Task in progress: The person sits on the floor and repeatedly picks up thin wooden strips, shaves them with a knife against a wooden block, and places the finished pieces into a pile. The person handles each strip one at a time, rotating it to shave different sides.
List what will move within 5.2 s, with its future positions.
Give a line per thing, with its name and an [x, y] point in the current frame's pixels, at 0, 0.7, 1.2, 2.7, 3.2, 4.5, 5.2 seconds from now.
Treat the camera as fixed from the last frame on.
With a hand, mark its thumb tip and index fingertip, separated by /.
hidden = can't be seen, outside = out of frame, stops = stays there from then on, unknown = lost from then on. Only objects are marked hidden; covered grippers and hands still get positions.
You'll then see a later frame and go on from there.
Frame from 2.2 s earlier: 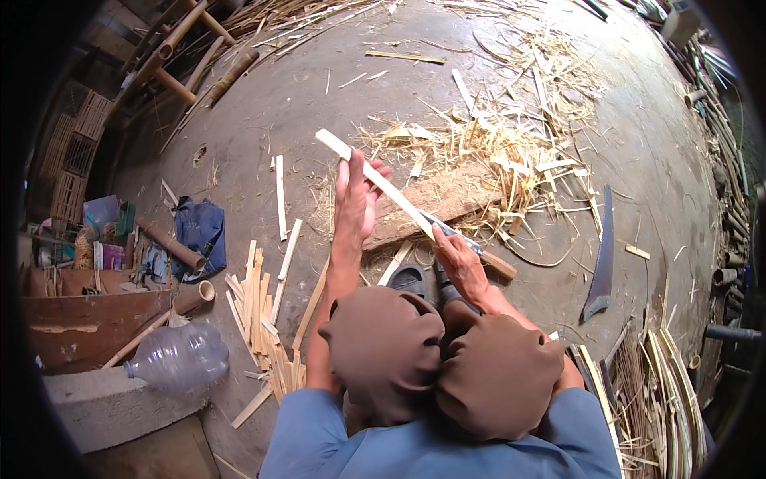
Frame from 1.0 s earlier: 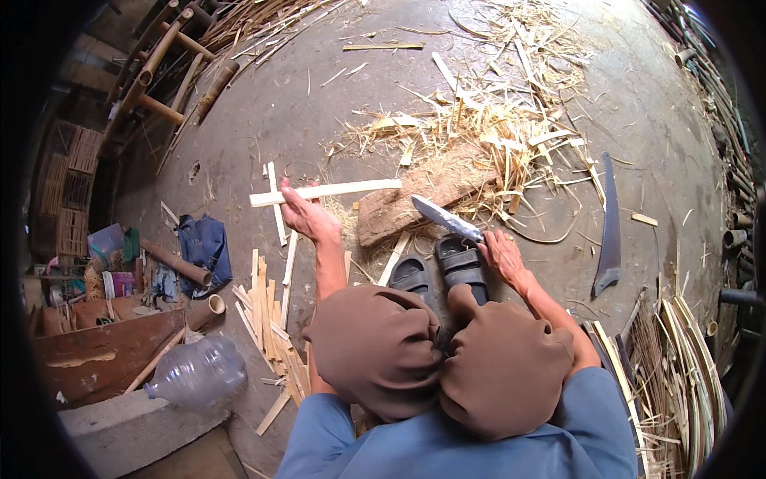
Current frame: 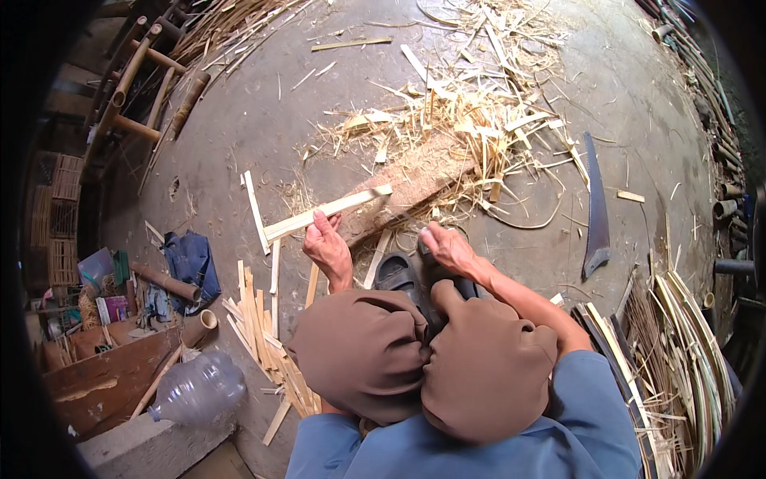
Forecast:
knife with wooden handle: [413, 218] [399, 207] [367, 235] [408, 216] [410, 215] [418, 201] [439, 205]
pale bamboo strip: [328, 211] [264, 316] [329, 256] [363, 388] [363, 388] [363, 388] hidden
tan bamboo strip: [311, 290] [311, 290] [311, 290] [317, 301] [306, 316] [300, 389] [300, 389]
pale bamboo strip with a node: [274, 287] [274, 287] [274, 287] [274, 287] [274, 287] [278, 260] [323, 181]
left hand: [316, 212]/[328, 210] [273, 314]/[275, 306] [332, 271]/[337, 285] [319, 315]/[307, 311] [303, 333]/[295, 324] [295, 299]/[296, 294] [283, 160]/[287, 159]
right hand: [424, 235]/[432, 236] [419, 226]/[425, 219] [335, 177]/[342, 197] [421, 232]/[425, 231] [431, 231]/[434, 231] [437, 233]/[439, 229] [457, 249]/[460, 230]

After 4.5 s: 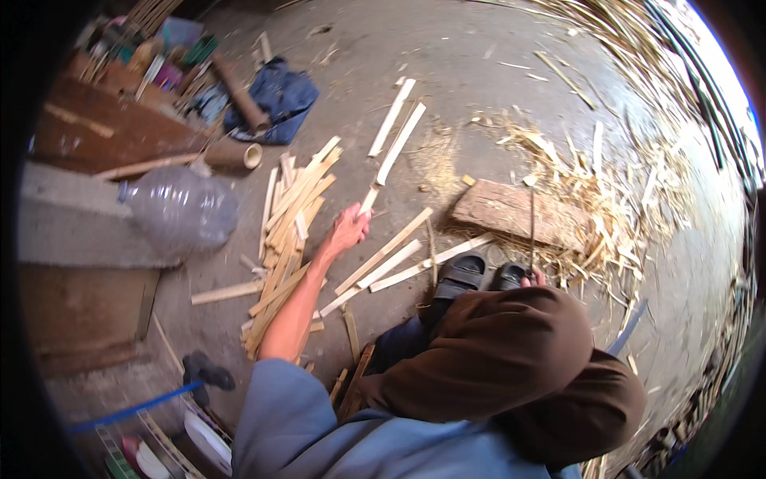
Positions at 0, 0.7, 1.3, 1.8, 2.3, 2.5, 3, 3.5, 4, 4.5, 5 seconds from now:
knife with wooden handle: [533, 239] [558, 260] [538, 242] [503, 201] [519, 201] [492, 200] [518, 224] [518, 221] [514, 199] [525, 228] [513, 237]
pale bamboo strip with a node: [385, 171] [518, 165] [520, 177] [520, 188] [528, 185] [524, 194] [518, 188] [502, 187] [515, 194] [505, 192] [492, 193]
left hand: [371, 215]/[372, 211] [523, 125]/[513, 123] [498, 116]/[506, 125] [509, 143]/[503, 171] [517, 140]/[510, 166] [513, 151]/[505, 176] [502, 136]/[498, 163] [474, 131]/[476, 157] [494, 156]/[481, 168] [477, 149]/[473, 166] [498, 181]/[484, 153]
right hand: [526, 273]/[526, 271] [544, 300]/[551, 288] [525, 275]/[536, 257] [503, 240]/[503, 237] [512, 233]/[507, 243] [513, 237]/[504, 244] [513, 241]/[507, 247] [516, 240]/[510, 251] [509, 233]/[505, 241] [513, 251]/[508, 257] [515, 272]/[509, 282]

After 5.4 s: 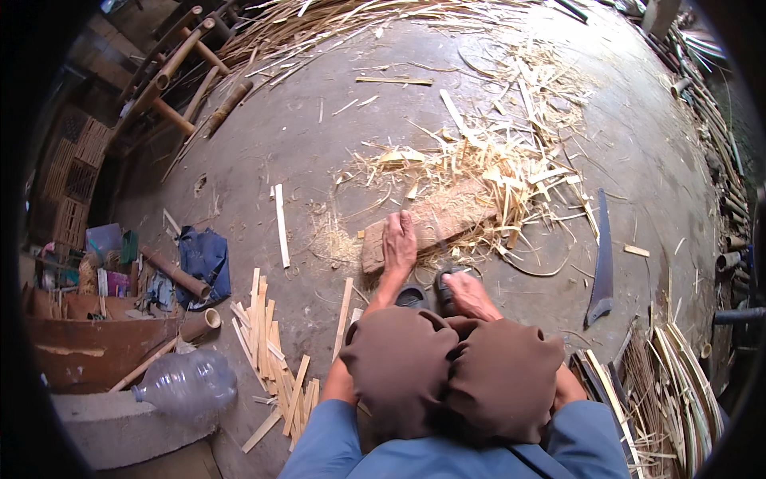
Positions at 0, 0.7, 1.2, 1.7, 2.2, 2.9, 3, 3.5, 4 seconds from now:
knife with wooden handle: [440, 245] [476, 142] [500, 171] [463, 247] [407, 221] [401, 239] [355, 250] [405, 244] [346, 246]
pale bamboo strip with a node: [399, 228] [402, 232] [359, 220] [364, 195] [351, 200] [376, 228] stops
left hand: [405, 215]/[401, 218] [378, 308]/[382, 287] [357, 287]/[355, 270] [363, 185]/[360, 177] [336, 192]/[334, 184] [321, 220]/[341, 230] [320, 224]/[340, 235] [309, 232]/[331, 242] [319, 230]/[323, 230]
right hand: [447, 277]/[450, 283] [484, 188]/[482, 197] [508, 198]/[506, 205] [470, 280]/[474, 275] [421, 267]/[425, 249] [409, 266]/[413, 271] [393, 275]/[398, 279] [430, 270]/[434, 278] [384, 275]/[392, 275]

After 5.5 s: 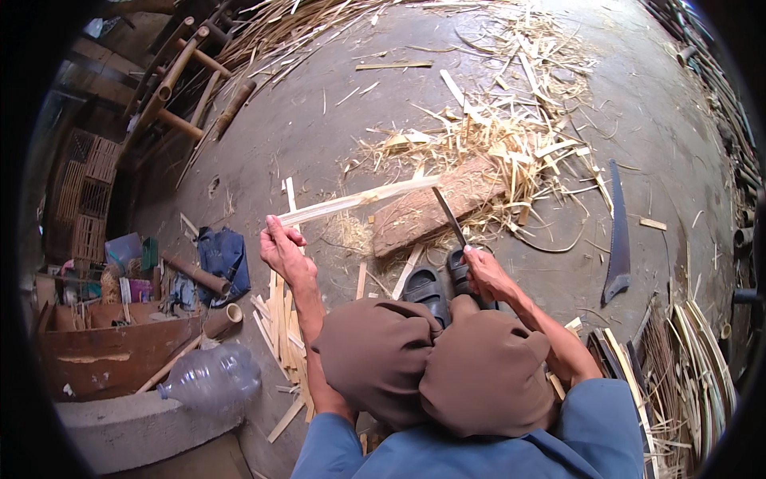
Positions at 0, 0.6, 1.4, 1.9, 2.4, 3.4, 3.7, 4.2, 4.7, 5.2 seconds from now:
knife with wooden handle: [452, 220] [434, 143] [419, 154] [422, 171] [424, 179] [429, 180] [423, 200] [433, 182] stops
pale bamboo strip with a node: [357, 199] [440, 196] [391, 170] [421, 183] [425, 186] [413, 196] [418, 201] [426, 190] [427, 179] [440, 171]
left hand: [269, 217]/[282, 228] [427, 209]/[413, 181] [382, 168]/[407, 172] [413, 182]/[430, 191] [418, 182]/[434, 196] [432, 52]/[413, 58] [442, 107]/[431, 104] [433, 135]/[420, 109] [443, 130]/[433, 120] [446, 143]/[428, 129]
right hand: [466, 245]/[464, 265] [441, 195]/[453, 190] [463, 218]/[449, 188] [463, 226]/[451, 201] [461, 234]/[454, 208] [460, 233]/[451, 195] [448, 242]/[442, 208] [445, 208]/[444, 188] [443, 204]/[452, 201] [446, 205]/[448, 220]

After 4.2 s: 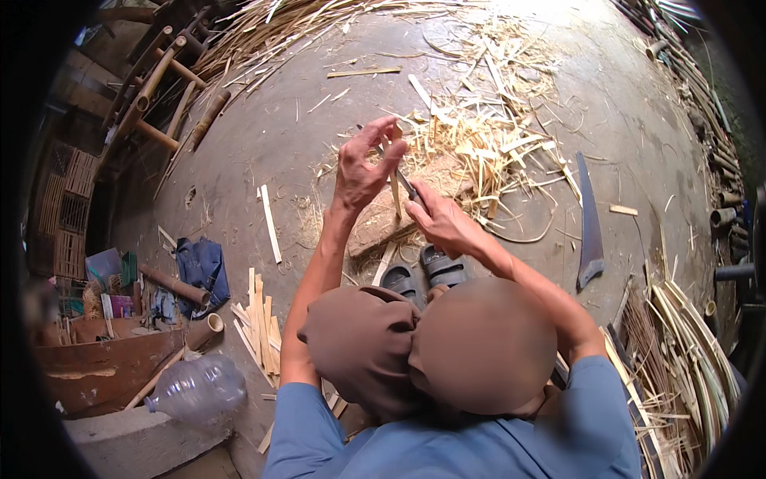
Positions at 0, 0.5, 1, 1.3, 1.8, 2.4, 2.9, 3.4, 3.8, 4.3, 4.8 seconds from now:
knife with wooden handle: [401, 178] [399, 178] [401, 180] [388, 176] [365, 166] [375, 169] [392, 180] [395, 186] [393, 186] [396, 181] [397, 179]
pale bamboo strip with a node: [394, 186] [395, 176] [406, 168] [402, 164] [393, 183] [394, 184] [395, 185] [401, 170] [405, 169] [415, 167] [416, 161]
left hand: [399, 133]/[386, 111] [408, 129]/[399, 121] [411, 140]/[395, 128] [387, 149]/[370, 176] [366, 164]/[369, 188] [359, 155]/[369, 181] [368, 151]/[379, 180] [371, 149]/[376, 180] stops
right hand: [412, 203]/[411, 185] [411, 200]/[420, 197] [414, 200]/[417, 216] [405, 210]/[402, 221] [389, 216]/[394, 219] [392, 213]/[393, 214] [407, 210]/[406, 229] [412, 215]/[411, 239] [408, 220]/[409, 243] [408, 211]/[405, 234] [411, 211]/[408, 235]

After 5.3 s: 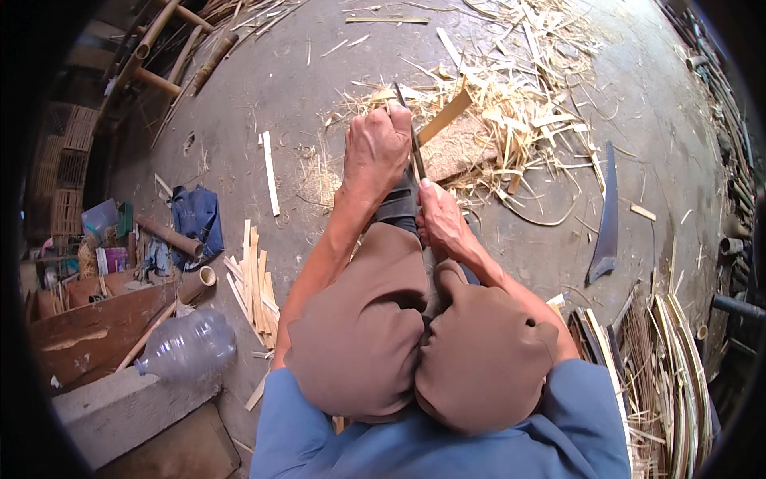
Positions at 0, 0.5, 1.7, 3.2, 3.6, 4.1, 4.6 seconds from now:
knife with wooden handle: [414, 144] [414, 138] [435, 131] [443, 143] [433, 153] [429, 164] [451, 188]
pale bamboo strip with a node: [438, 121] [437, 116] [438, 99] [450, 92] [437, 91] [412, 100] [360, 128]
left hand: [399, 98]/[398, 128] [397, 92]/[395, 127] [446, 68]/[443, 89] [473, 82]/[458, 88] [459, 76]/[449, 87] [426, 73]/[414, 84] [341, 99]/[342, 95]
right hand: [425, 169]/[422, 190] [429, 174]/[427, 199] [457, 171]/[460, 164] [454, 175]/[458, 162] [452, 186]/[452, 178] [446, 179]/[446, 176] [474, 214]/[478, 211]

